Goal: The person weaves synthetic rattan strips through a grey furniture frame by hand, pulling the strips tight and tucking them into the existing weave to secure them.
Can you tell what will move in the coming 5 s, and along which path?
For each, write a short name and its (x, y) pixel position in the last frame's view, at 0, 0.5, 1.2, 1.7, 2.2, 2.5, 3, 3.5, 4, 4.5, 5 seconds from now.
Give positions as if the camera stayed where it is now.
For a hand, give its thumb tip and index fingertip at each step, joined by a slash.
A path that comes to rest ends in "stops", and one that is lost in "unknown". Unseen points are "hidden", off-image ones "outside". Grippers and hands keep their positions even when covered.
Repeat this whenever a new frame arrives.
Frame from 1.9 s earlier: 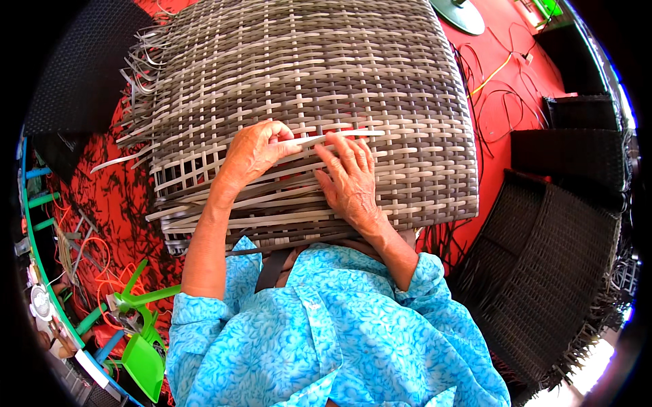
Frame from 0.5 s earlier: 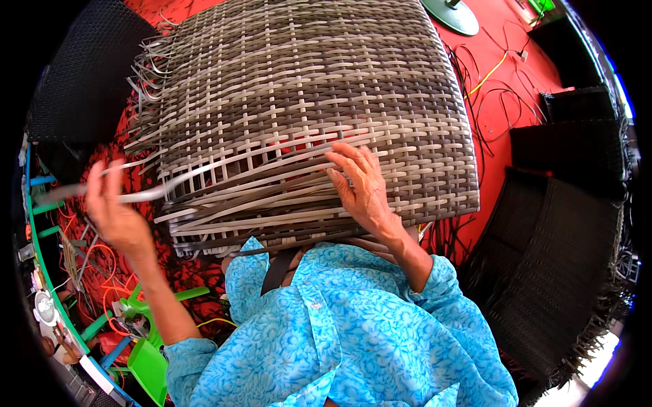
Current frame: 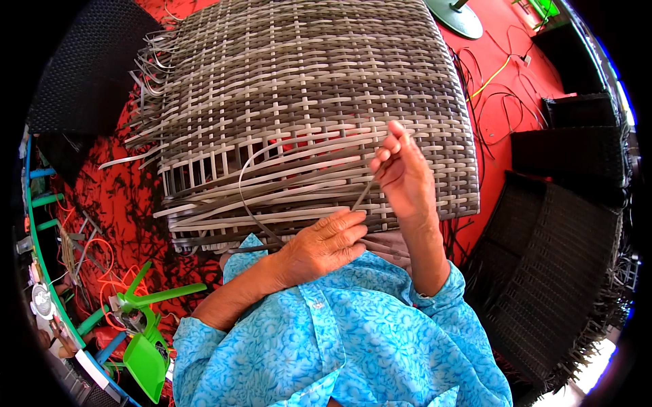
grey synthetic rattan strip: (246, 203) (328, 226) (356, 217) (358, 222) (360, 223) (359, 225) (363, 222) (352, 203) (354, 200) (355, 201) (346, 200)
left hand: (349, 252)/(359, 241) (304, 164)/(303, 139) (310, 145)/(306, 140) (303, 148)/(306, 146) (304, 146)/(307, 147) (302, 146)/(301, 142) (301, 138)/(299, 140) (269, 137)/(272, 140) (280, 144)/(283, 152) (279, 141)/(278, 145) (251, 142)/(256, 146)
right hand: (408, 134)/(387, 121) (463, 127)/(456, 126) (365, 138)/(361, 133) (354, 132)/(352, 132) (352, 127)/(349, 128) (338, 133)/(337, 132) (339, 132)/(336, 131) (293, 135)/(295, 134) (302, 133)/(309, 135) (296, 135)/(299, 133) (272, 132)/(282, 139)

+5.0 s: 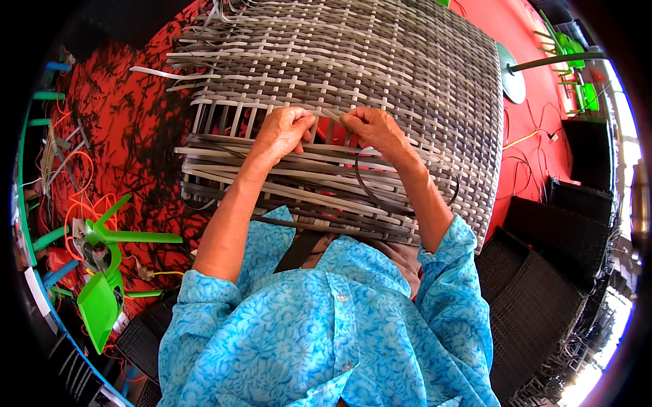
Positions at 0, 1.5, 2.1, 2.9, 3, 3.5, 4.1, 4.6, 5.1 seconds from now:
grey synthetic rattan strip: (385, 206) (367, 196) (346, 188) (345, 181) (341, 180) (240, 116) (241, 117) (207, 114) (215, 116)
left hand: (315, 114)/(315, 120) (278, 119)/(287, 121) (252, 98)/(253, 104) (247, 109)/(245, 114) (232, 99)/(231, 106) (220, 113)/(224, 117) (227, 114)/(229, 118) (193, 102)/(197, 107) (204, 122)/(202, 120)
right hand: (342, 114)/(344, 125) (302, 116)/(309, 121) (274, 113)/(276, 112) (269, 114)/(275, 110) (265, 111)/(269, 103) (248, 109)/(257, 116) (246, 110)/(256, 111) (214, 108)/(218, 112) (217, 112)/(226, 120)

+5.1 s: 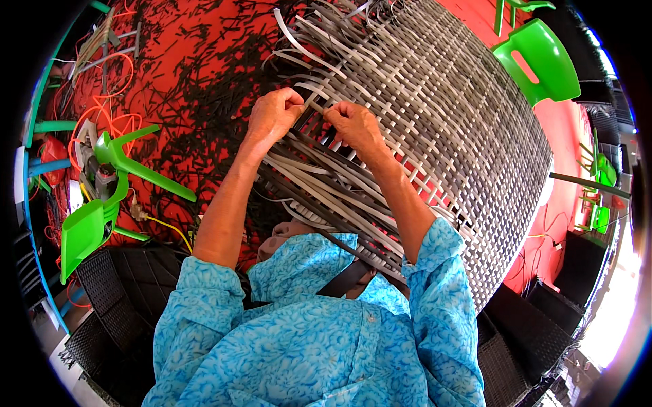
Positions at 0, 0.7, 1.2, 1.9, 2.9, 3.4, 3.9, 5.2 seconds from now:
grey synthetic rattan strip: (317, 108) (318, 105) (303, 111) (428, 195) (429, 202) (431, 200) (439, 198) (416, 177)
left hand: (302, 106)/(298, 101) (304, 89)/(303, 92) (149, 34)/(152, 28) (417, 176)/(421, 170) (428, 197)/(440, 196) (432, 201)/(434, 196) (437, 190)/(446, 189) (410, 170)/(418, 170)
right hand: (326, 107)/(328, 119) (321, 110)/(326, 104) (363, 240)/(366, 222) (446, 222)/(455, 215) (445, 214)/(451, 210) (449, 213)/(452, 212) (455, 221)/(461, 216) (435, 197)/(441, 192)

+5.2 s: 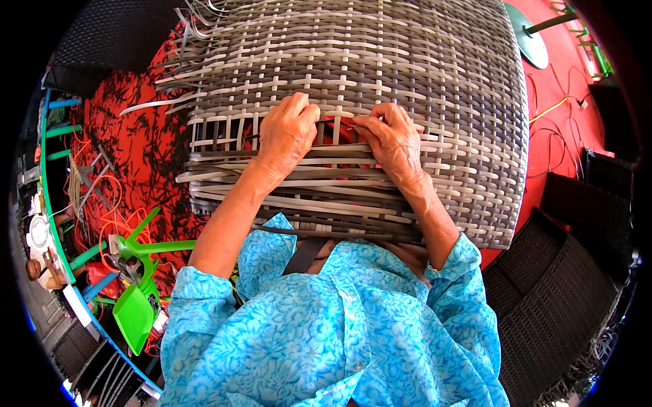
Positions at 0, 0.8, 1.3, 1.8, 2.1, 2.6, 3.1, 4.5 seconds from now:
grey synthetic rattan strip: (332, 121) (284, 128) (268, 117) (286, 117) (302, 117) (303, 119) (332, 119) hidden
left hand: (313, 121)/(316, 116) (240, 148)/(240, 145) (237, 160)/(228, 165) (236, 126)/(236, 118) (194, 127)/(190, 134) (181, 111)/(183, 114) (316, 104)/(304, 69) (387, 131)/(373, 131)
right hand: (358, 129)/(361, 119) (367, 126)/(362, 120) (349, 160)/(350, 146) (340, 177)/(347, 148) (341, 175)/(350, 143) (342, 161)/(367, 127) (341, 164)/(364, 127) (339, 200)/(336, 188)

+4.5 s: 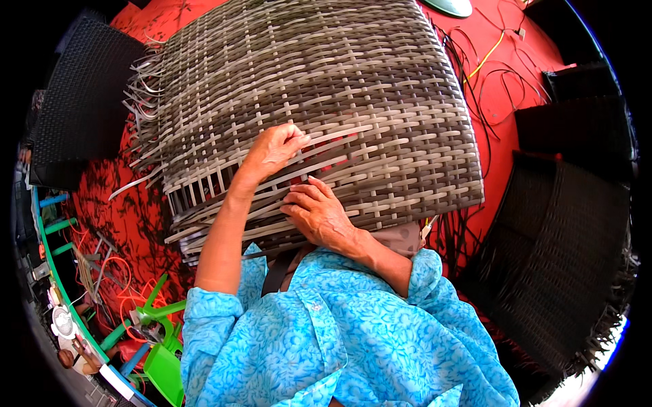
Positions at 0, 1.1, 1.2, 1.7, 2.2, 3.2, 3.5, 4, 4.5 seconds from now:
grey synthetic rattan strip: (321, 138) (233, 221) (229, 214) (344, 263) (401, 206) (388, 223) (397, 222) (398, 225) (432, 154)
left hand: (308, 141)/(299, 146) (232, 246)/(224, 234) (251, 251)/(247, 240) (328, 214)/(348, 201) (359, 164)/(368, 137) (337, 140)/(335, 138) (336, 144)/(334, 140) stops
right hand: (293, 216)/(286, 206) (285, 193)/(254, 179) (281, 199)/(250, 188) (448, 132)/(445, 132) (546, 138)/(545, 124) (382, 122)/(383, 124) (362, 124)/(365, 125) (404, 142)/(404, 126) (490, 173)/(490, 171)

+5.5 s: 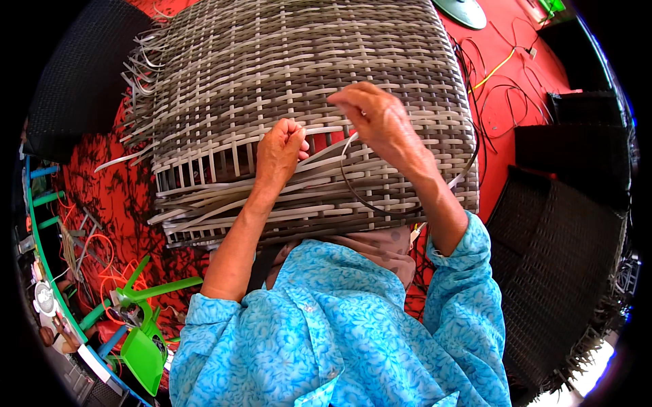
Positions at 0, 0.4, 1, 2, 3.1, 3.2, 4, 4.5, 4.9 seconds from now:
grey synthetic rattan strip: (407, 214) (405, 212) (397, 211) (376, 211) (356, 205) (354, 206) (338, 196) (322, 196) (222, 158)
left hand: (304, 127)/(304, 132) (305, 134)/(303, 143) (300, 139)/(300, 141) (283, 144)/(282, 144) (255, 148)/(260, 145) (256, 148)/(258, 148) (231, 158)/(235, 147) (212, 158)/(216, 160) (205, 167)/(211, 160)
right hand: (344, 105)/(337, 97) (328, 132)/(331, 130) (317, 128)/(317, 121) (300, 131)/(312, 133) (268, 143)/(277, 143) (265, 142)/(274, 140) (242, 147)/(256, 150) (226, 153)/(229, 143) (224, 153)/(234, 152)

